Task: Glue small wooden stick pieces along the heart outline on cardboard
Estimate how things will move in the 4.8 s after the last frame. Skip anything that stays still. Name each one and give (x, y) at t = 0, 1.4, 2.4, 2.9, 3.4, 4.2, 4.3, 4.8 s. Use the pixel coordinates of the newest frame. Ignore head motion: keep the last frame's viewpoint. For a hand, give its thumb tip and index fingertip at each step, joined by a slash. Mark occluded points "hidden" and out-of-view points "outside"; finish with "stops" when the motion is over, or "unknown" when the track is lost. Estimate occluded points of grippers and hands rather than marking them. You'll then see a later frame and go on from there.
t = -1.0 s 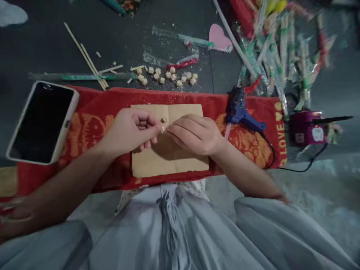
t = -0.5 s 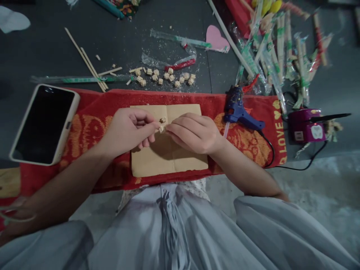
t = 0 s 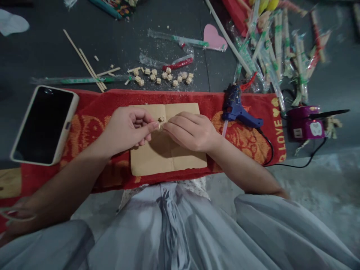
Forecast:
blue hot glue gun: (235, 110) (235, 110) (230, 105) (243, 102) (242, 101) (242, 99) (243, 97) (251, 76)
glued cluster of wooden stick pieces: (160, 126) (165, 118) (169, 123) (170, 126) (170, 125) stops
left hand: (163, 127)/(150, 131) (165, 124)/(161, 121) (168, 129)/(161, 128) (169, 131)/(163, 130) (167, 129)/(164, 128) (162, 131)/(154, 137) (161, 133)/(151, 138) (161, 125)/(166, 119)
right hand: (167, 129)/(162, 127) (166, 125)/(166, 121) (233, 117)/(238, 109) (242, 115)/(245, 102) unknown

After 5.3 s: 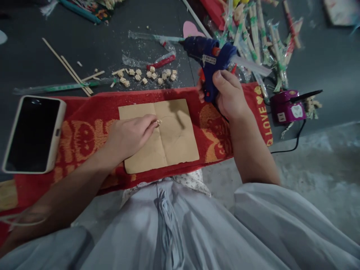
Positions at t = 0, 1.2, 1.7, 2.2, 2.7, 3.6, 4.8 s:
blue hot glue gun: (211, 57) (206, 64) (206, 64) (206, 63) (206, 63) (197, 62) (196, 61)
right hand: (209, 68)/(200, 81) (206, 73)/(195, 84) (207, 79)/(198, 87) (209, 76)/(196, 85) (209, 79)/(196, 87) (204, 76)/(195, 91) (202, 76)/(196, 93)

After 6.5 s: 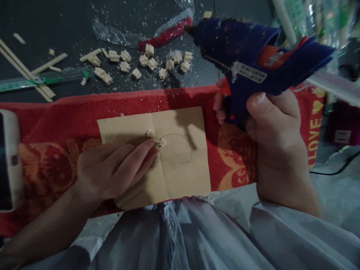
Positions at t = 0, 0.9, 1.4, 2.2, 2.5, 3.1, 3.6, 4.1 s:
blue hot glue gun: (252, 61) (249, 60) (246, 60) (244, 62) stops
left hand: (150, 147)/(161, 139) (143, 135)/(149, 128) (144, 139)/(142, 137) (143, 140)/(146, 133) (143, 140)/(148, 134) (143, 140)/(148, 134) (157, 148)/(149, 133) (155, 144)/(150, 135)
right hand: (253, 90)/(217, 106) (252, 94)/(217, 100) (248, 95)/(213, 97) (247, 94)/(216, 100) (243, 95)/(216, 101) stops

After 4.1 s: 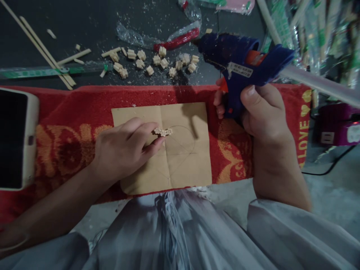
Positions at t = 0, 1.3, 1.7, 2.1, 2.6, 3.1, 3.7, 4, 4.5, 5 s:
blue hot glue gun: (242, 62) (242, 63) (251, 59) (256, 83) (228, 116) (224, 116) stops
small wooden stick bundle: (157, 130) (157, 131) (156, 128) (143, 113) (148, 110) stops
left hand: (161, 134)/(156, 127) (155, 134)/(156, 127) (152, 129)/(156, 127) (142, 116)/(142, 113) (144, 116)/(147, 111) (149, 116)/(148, 114) (147, 117)/(147, 115) (145, 118)/(147, 115) (147, 120)/(147, 114) (147, 117)/(147, 114)
right hand: (244, 87)/(217, 98) (244, 89)/(218, 98) (252, 85)/(224, 99) (253, 106)/(225, 123) (233, 135)/(210, 141) (228, 136)/(209, 142) (226, 134)/(208, 144) stops

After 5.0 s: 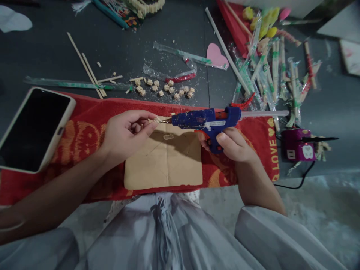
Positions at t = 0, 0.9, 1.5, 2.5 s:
blue hot glue gun: (210, 121) (235, 115) (225, 129) (227, 126)
small wooden stick bundle: (157, 119) (158, 122) (161, 130) (160, 135)
left hand: (157, 122)/(156, 121) (154, 125)/(156, 123) (156, 132)/(158, 132) (160, 134)/(159, 134)
right hand: (213, 135)/(202, 148) (227, 136)/(216, 132) (213, 137)/(210, 130) (174, 136)/(169, 138)

